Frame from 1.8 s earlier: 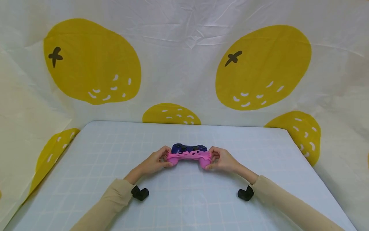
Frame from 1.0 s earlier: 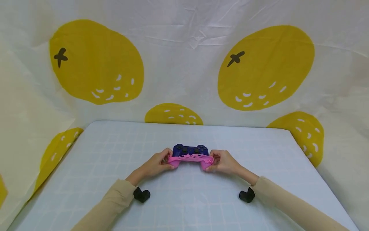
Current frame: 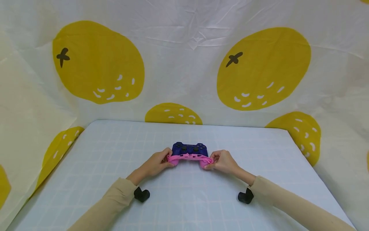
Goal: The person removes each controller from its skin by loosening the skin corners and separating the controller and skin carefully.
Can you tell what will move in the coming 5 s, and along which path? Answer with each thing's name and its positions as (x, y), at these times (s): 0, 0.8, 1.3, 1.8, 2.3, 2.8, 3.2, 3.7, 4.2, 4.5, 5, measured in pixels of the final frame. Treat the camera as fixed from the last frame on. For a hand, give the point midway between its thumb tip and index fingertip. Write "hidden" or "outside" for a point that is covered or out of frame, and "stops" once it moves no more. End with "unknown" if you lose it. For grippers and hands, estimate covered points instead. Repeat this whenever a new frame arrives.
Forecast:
left hand: (171, 163) (174, 161) (175, 165) (176, 167) (173, 165) (174, 157) (174, 155) (174, 160) (174, 166) (172, 165) (169, 163)
right hand: (208, 168) (207, 164) (209, 167) (209, 167) (209, 162) (209, 157) (210, 156) (209, 161) (209, 167) (207, 165) (205, 163)

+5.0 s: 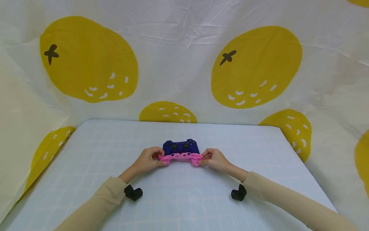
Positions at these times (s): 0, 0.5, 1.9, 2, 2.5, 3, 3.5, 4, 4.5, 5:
right hand: (200, 162) (198, 162) (195, 163) (195, 163) (195, 162) (195, 159) (196, 155) stops

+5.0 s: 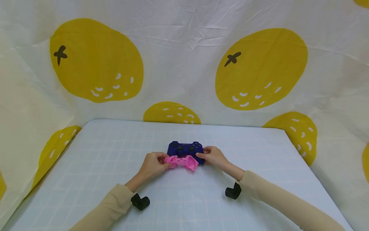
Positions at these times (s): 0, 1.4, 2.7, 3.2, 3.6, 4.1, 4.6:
pink silicone controller skin: (182, 161) (183, 158) (189, 150) (189, 154) (189, 157) stops
left hand: (171, 164) (173, 158) (176, 153) (177, 154) (176, 157) (179, 162) (174, 152)

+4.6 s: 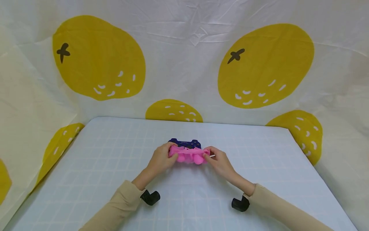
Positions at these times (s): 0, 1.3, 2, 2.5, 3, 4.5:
pink silicone controller skin: (190, 155) (188, 157) (189, 166) (192, 163) (191, 159) (191, 164)
left hand: (176, 150) (175, 156) (174, 166) (183, 168) (185, 157) (181, 158)
right hand: (203, 155) (200, 155) (202, 163) (203, 155) (204, 154) (204, 159)

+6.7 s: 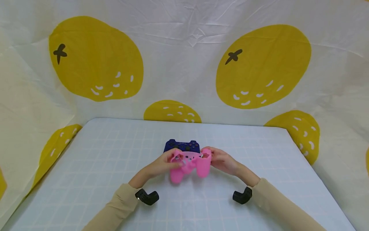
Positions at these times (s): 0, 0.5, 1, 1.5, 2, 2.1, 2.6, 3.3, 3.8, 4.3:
pink silicone controller skin: (190, 163) (191, 162) (192, 164) (191, 163) (189, 160) (189, 159) (190, 161) (191, 162) (207, 157) hidden
left hand: (182, 165) (181, 167) (182, 168) (181, 167) (180, 162) (179, 161) (175, 161) (174, 160) (189, 155) unknown
right hand: (205, 157) (202, 152) (205, 155) (204, 155) (204, 152) (203, 154) (205, 160) (209, 166) (226, 161) unknown

